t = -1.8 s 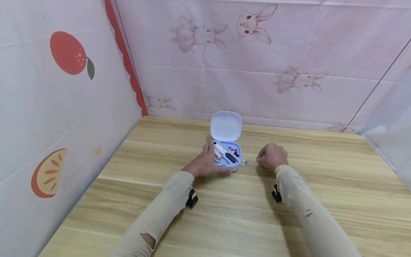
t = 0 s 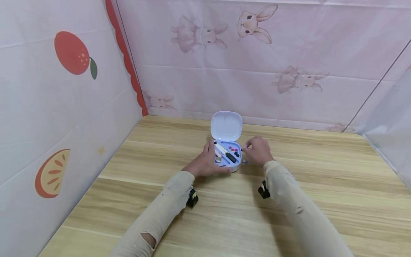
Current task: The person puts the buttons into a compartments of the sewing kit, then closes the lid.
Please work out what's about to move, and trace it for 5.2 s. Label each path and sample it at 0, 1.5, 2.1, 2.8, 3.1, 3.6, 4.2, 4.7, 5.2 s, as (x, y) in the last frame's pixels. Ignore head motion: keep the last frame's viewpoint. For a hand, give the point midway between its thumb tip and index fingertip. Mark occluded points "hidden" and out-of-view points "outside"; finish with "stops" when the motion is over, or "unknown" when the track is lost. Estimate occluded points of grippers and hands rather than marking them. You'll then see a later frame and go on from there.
small red button: (243, 150) (233, 150) stops
small blue button: (247, 162) (247, 162) (247, 162) (246, 162) (247, 161) (251, 162) (254, 160) stops
right hand: (241, 149) (232, 150) (242, 146) (245, 162) (245, 160) (249, 160) (251, 158) stops

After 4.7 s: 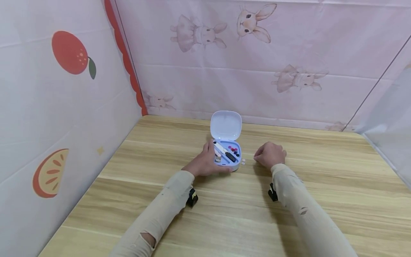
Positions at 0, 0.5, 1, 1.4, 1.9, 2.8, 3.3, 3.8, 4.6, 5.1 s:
small blue button: (255, 159) (255, 159) (255, 158) (253, 153) (243, 148) hidden hidden hidden hidden hidden
right hand: (252, 157) (253, 157) (253, 157) (251, 152) (241, 147) (232, 149) (231, 151) (231, 150) (243, 149) (244, 157)

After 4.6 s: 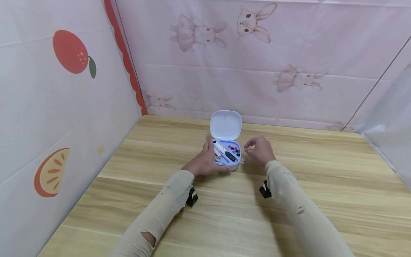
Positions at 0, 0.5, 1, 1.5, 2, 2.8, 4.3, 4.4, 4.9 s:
small translucent white button: (243, 159) (243, 159) (245, 159) (247, 159) (251, 157) (252, 158) (240, 149) (238, 150) (236, 153)
right hand: (243, 149) (243, 157) (244, 157) (245, 157) (248, 157) (250, 157) (237, 150) (236, 151) (236, 154)

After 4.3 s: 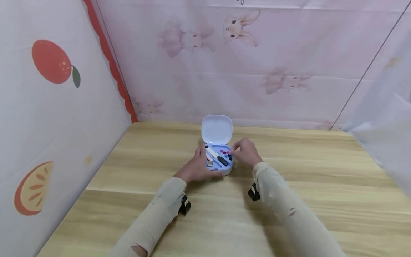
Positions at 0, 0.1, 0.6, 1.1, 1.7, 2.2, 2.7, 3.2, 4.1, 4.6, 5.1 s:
right hand: (229, 153) (228, 155) (228, 158) (226, 158) (225, 158) (225, 157) (232, 153) (232, 164) (234, 165) (237, 162) (239, 162)

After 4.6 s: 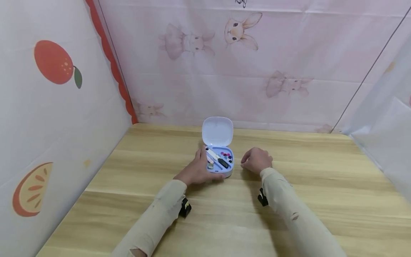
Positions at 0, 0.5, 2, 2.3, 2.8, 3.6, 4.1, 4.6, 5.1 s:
small translucent white button: (241, 166) (242, 165) (234, 153) (231, 156) (229, 156) hidden hidden hidden hidden
right hand: (238, 165) (240, 165) (231, 152) (229, 154) (226, 155) (226, 158) stops

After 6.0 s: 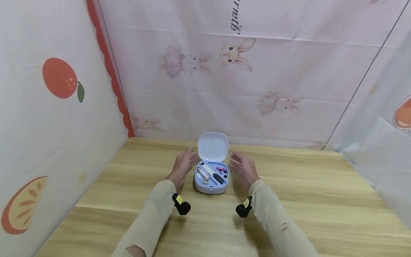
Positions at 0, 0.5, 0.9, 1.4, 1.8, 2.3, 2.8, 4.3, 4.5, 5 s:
light blue sewing kit with hinged lid: (213, 163) (213, 163) (213, 163) (213, 163) (214, 163) (215, 165) (215, 167) (214, 173) stops
left hand: (190, 149) (195, 140) (195, 140) (197, 139) (198, 140) (199, 142) (199, 144) (204, 157) (204, 159) (206, 166)
right hand: (232, 153) (231, 145) (230, 145) (230, 146) (230, 146) (230, 149) (229, 147) (220, 159) (220, 161) (220, 166)

